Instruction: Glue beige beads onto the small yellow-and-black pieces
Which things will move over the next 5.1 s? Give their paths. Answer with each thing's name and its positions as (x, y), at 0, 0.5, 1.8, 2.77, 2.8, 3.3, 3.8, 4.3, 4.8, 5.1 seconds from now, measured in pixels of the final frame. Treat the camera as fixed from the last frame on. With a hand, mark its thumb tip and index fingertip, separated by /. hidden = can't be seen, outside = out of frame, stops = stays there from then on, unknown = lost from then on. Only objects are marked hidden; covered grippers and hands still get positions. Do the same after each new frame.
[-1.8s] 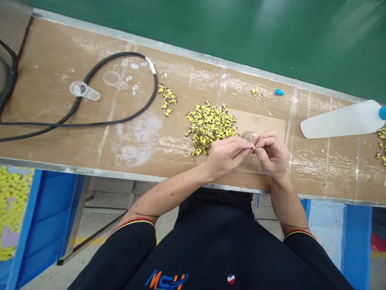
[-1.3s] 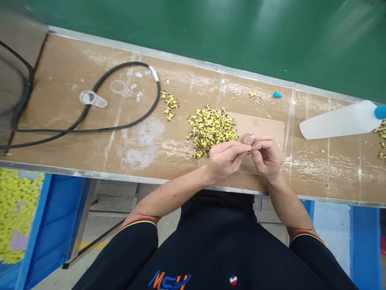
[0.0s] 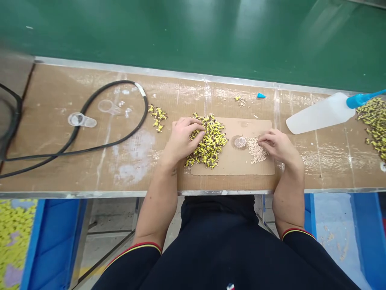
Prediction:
small yellow-and-black piece: hidden (194, 121) (242, 153) (242, 155) (242, 155) (238, 150) (237, 150) (228, 142) (224, 137) (224, 139)
left hand: (203, 133)/(204, 133) (193, 121)/(194, 124) (242, 154)/(243, 155) (243, 158)/(244, 161) (243, 158)/(244, 160) (244, 154)/(241, 157) (241, 153)/(238, 156) (231, 143)/(234, 141) (229, 142)/(228, 134) (227, 142)/(229, 137)
right hand: (259, 143)/(258, 145) (268, 137)/(266, 139) (244, 156)/(243, 146) (242, 156)/(243, 156) (242, 155)/(242, 156) (240, 153)/(236, 152) (240, 153)/(237, 152) (250, 142)/(248, 145) stops

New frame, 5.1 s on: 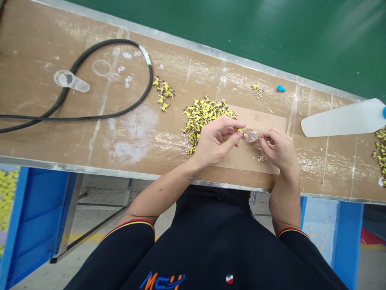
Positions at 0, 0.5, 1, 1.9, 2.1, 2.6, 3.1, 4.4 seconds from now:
small yellow-and-black piece: (240, 130) (242, 131) (245, 137) (253, 147) (253, 147) (255, 148) (253, 147) (252, 146)
tiny beige bead: (258, 138) (258, 137) (258, 138) (261, 147) (260, 147) (257, 147) hidden hidden
left hand: (244, 135)/(246, 129) (246, 137)/(248, 128) (253, 146)/(243, 138) (256, 151)/(249, 143) (257, 151)/(251, 140) (258, 153)/(253, 140) (256, 151)/(251, 139) (252, 150)/(252, 142)
right hand: (260, 138)/(258, 141) (260, 138)/(257, 140) (259, 139)/(257, 141) (260, 146)/(260, 150) (260, 148)/(259, 152) (256, 149)/(256, 152) (254, 148)/(254, 151) (251, 147)/(252, 151)

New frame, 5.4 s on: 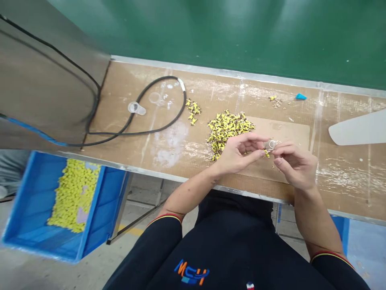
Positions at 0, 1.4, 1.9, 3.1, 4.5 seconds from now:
tiny beige bead: hidden hidden hidden (294, 148) (276, 146)
left hand: (267, 156)/(267, 144) (225, 127)/(225, 117) (228, 130)/(228, 134) (240, 144)/(238, 145) (233, 144)/(235, 149)
right hand: (270, 159)/(270, 156) (285, 150)/(284, 150) (293, 149)/(289, 152) (294, 148)/(294, 152) (278, 145)/(275, 148)

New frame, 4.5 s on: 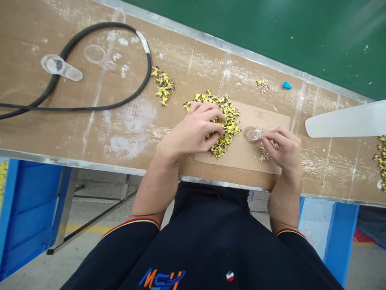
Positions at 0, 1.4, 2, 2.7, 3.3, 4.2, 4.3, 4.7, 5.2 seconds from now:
small yellow-and-black piece: hidden (250, 142) (252, 145) (254, 147) (253, 148) (254, 149) (255, 148) (158, 83) hidden
tiny beige bead: (261, 138) (267, 144) (265, 149) (256, 146) hidden hidden hidden hidden hidden
left hand: (216, 133)/(219, 139) (255, 148)/(252, 141) (257, 150)/(256, 136) (252, 149)/(258, 139) (251, 149)/(258, 137) (250, 148)/(267, 142) (249, 147)/(261, 136) (161, 90)/(153, 78) (146, 84)/(140, 72)
right hand: (263, 137)/(260, 140) (267, 143)/(265, 146) (263, 148)/(262, 149) (256, 147)/(254, 150) (254, 148)/(254, 152) (253, 151)/(256, 154) (263, 152)/(262, 145) (279, 137)/(278, 137) (275, 141)/(274, 143)

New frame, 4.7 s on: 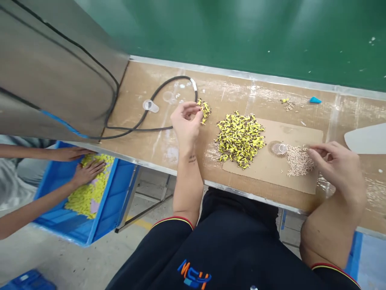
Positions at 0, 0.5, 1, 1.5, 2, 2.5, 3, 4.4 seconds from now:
tiny beige bead: hidden hidden hidden hidden hidden (319, 152) (312, 152) (288, 146)
left hand: (202, 113)/(198, 106) (193, 110)/(190, 103) (238, 134)/(241, 123) (235, 130)/(237, 130) (231, 129)/(232, 131) (227, 127)/(229, 128) (230, 126)/(233, 128) (232, 120)/(237, 120)
right hand: (310, 150)/(309, 150) (306, 155)/(305, 157) (310, 154)/(307, 154) (314, 151)/(314, 151) (322, 150)/(330, 149) (320, 154)/(330, 154) (311, 153)/(324, 153) (291, 149)/(295, 153)

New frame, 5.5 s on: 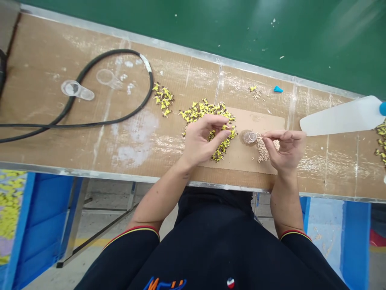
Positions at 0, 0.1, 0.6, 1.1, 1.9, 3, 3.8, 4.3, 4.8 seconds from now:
small yellow-and-black piece: (232, 129) (234, 133) (245, 145) (248, 147) (249, 147) (247, 150) (249, 150) (135, 90) hidden
tiny beige bead: (262, 136) (264, 137) (260, 144) (251, 146) hidden hidden hidden hidden hidden
left hand: (229, 129)/(226, 121) (239, 139)/(236, 127) (248, 148)/(250, 144) (250, 150)/(247, 149) (249, 151)/(246, 151) (249, 151)/(246, 154) (252, 153)/(244, 151) (137, 92)/(134, 93) (152, 98)/(155, 95)
right hand: (263, 140)/(280, 141) (265, 140)/(285, 142) (260, 145)/(283, 148) (252, 149)/(272, 148) (250, 149)/(272, 149) (248, 149)/(266, 149) (249, 149)/(248, 154) (296, 132)/(304, 129) (302, 135)/(296, 143)

